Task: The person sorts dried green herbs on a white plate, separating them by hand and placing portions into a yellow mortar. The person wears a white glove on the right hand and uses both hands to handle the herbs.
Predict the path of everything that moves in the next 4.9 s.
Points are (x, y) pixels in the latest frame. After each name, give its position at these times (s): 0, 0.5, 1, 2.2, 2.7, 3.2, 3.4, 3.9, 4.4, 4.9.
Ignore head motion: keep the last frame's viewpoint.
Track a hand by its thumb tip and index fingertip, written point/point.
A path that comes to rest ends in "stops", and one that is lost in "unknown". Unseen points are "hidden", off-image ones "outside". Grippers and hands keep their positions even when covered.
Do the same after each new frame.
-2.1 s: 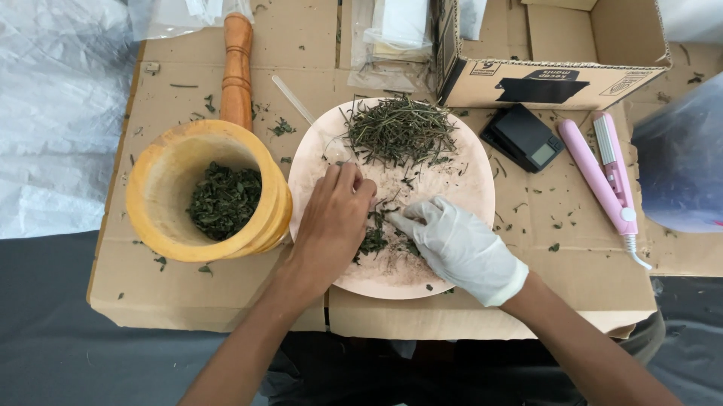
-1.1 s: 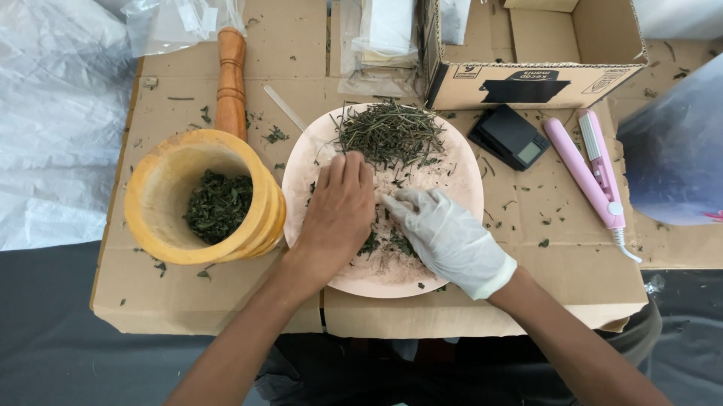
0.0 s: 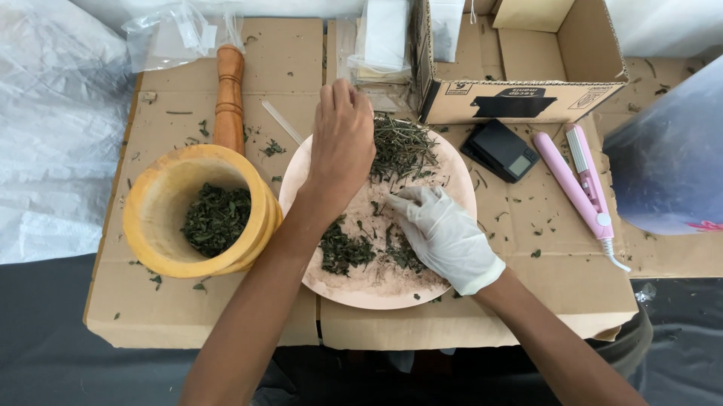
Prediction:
loose dried green leaves: (364, 248) (364, 248) (364, 248) (349, 248) (338, 256) (340, 245) (348, 244) (376, 251) (365, 245) (365, 245)
left hand: (354, 117)/(363, 110) (367, 192)/(368, 192) (349, 217)/(366, 204) (313, 228)/(338, 209) (309, 239)/(346, 208) (348, 262)/(336, 256) (351, 251)/(339, 254) (386, 235)/(381, 227) (335, 233)/(353, 218) (338, 235)/(351, 220)
right hand: (399, 218)/(383, 197) (409, 221)/(392, 212) (414, 197)/(393, 179) (406, 254)/(387, 228) (368, 255)/(350, 235) (367, 253)/(353, 236) (373, 252)/(358, 229) (383, 244)/(381, 215) (439, 157)/(439, 138) (433, 140)/(434, 120)

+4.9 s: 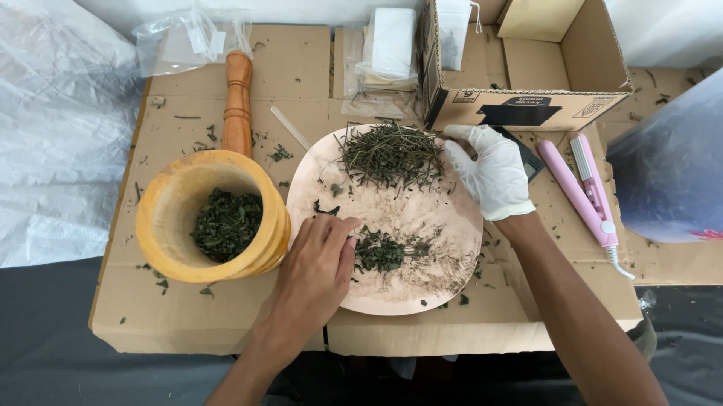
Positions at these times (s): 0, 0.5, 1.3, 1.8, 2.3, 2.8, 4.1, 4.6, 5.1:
loose dried green leaves: (381, 251) (381, 251) (346, 248) (373, 251) (387, 254) (370, 263) stops
small leafy herb sprig: hidden hidden hidden hidden (402, 234) (419, 215) (246, 188) (267, 183) (412, 198)
left hand: (349, 241)/(362, 227) (327, 245)/(347, 225) (336, 250)/(334, 253) (344, 246)/(337, 250) (378, 217)/(379, 220) (386, 222)/(389, 207) (305, 246)/(298, 244) (247, 196)/(239, 179) (383, 230)/(377, 227)
right hand: (444, 149)/(444, 130) (403, 227)/(391, 194) (368, 267)/(349, 247) (404, 239)/(395, 218) (407, 239)/(398, 215) (413, 212)/(413, 195) (236, 177)/(213, 171) (269, 177)/(252, 166) (407, 191)/(401, 175)

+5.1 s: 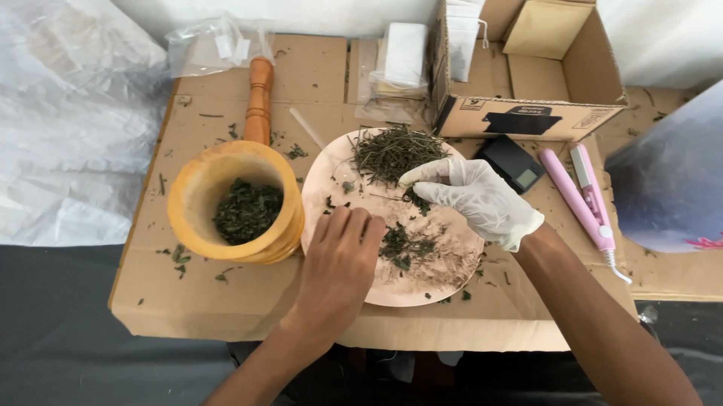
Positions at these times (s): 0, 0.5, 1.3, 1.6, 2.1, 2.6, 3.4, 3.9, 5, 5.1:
loose dried green leaves: (401, 246) (401, 246) (372, 248) (377, 250) (387, 251) (392, 254) (388, 245) (388, 245) (356, 242) (357, 242)
small leafy herb sprig: (416, 200) (239, 190) hidden hidden hidden hidden hidden hidden hidden hidden
left hand: (388, 228)/(382, 225) (373, 248)/(365, 242) (335, 242)/(348, 227) (340, 244)/(358, 228) (371, 236)/(380, 235) (369, 235)/(377, 237) (366, 221)/(366, 228) (337, 203)/(350, 204) (317, 248)/(345, 227) (318, 247)/(344, 229)
right hand: (411, 193)/(406, 178) (243, 190)/(232, 166) (389, 249)/(387, 233) (383, 246)/(392, 240) (390, 248)/(391, 240) (392, 247)/(392, 240) (399, 230)/(392, 223) (426, 178)/(419, 163) (369, 235)/(354, 221) (380, 231)/(367, 215)

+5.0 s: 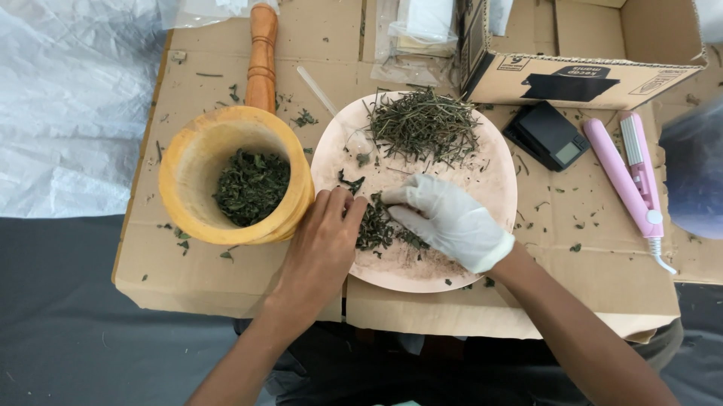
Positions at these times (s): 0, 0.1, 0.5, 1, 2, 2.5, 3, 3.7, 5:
loose dried green leaves: (382, 227) (384, 227) (403, 231) (403, 231) (403, 231) (403, 231) (403, 231) (397, 230) (394, 235)
pinch of dried herbs: hidden hidden hidden hidden hidden hidden hidden (402, 208) (416, 154)
left hand: (334, 225)/(365, 203) (336, 225)/(364, 206) (371, 206)/(385, 210) (380, 204)/(385, 208) (352, 216)/(360, 208) (342, 225)/(364, 199) (371, 212)/(369, 208) (370, 213)/(371, 215) (380, 228)/(378, 223)
right hand: (392, 213)/(375, 197) (404, 209)/(390, 191) (421, 216)/(410, 196) (408, 215)/(398, 196) (423, 175)/(423, 166) (391, 187)/(381, 179) (406, 201)/(401, 190) (409, 210)/(398, 199) (420, 156)/(418, 129)

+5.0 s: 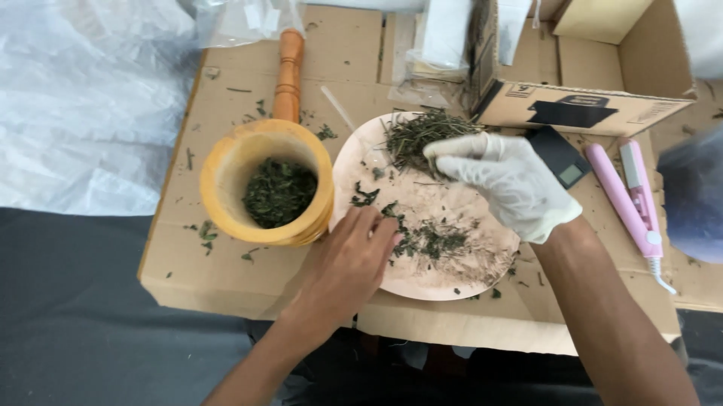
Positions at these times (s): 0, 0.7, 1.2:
loose dried green leaves: (425, 239) (425, 239) (396, 230)
left hand: (395, 233)/(393, 229) (358, 244)/(362, 211) (349, 226)/(362, 181)
right hand: (437, 166)/(436, 141) (398, 189)/(385, 176) (385, 218)/(353, 192)

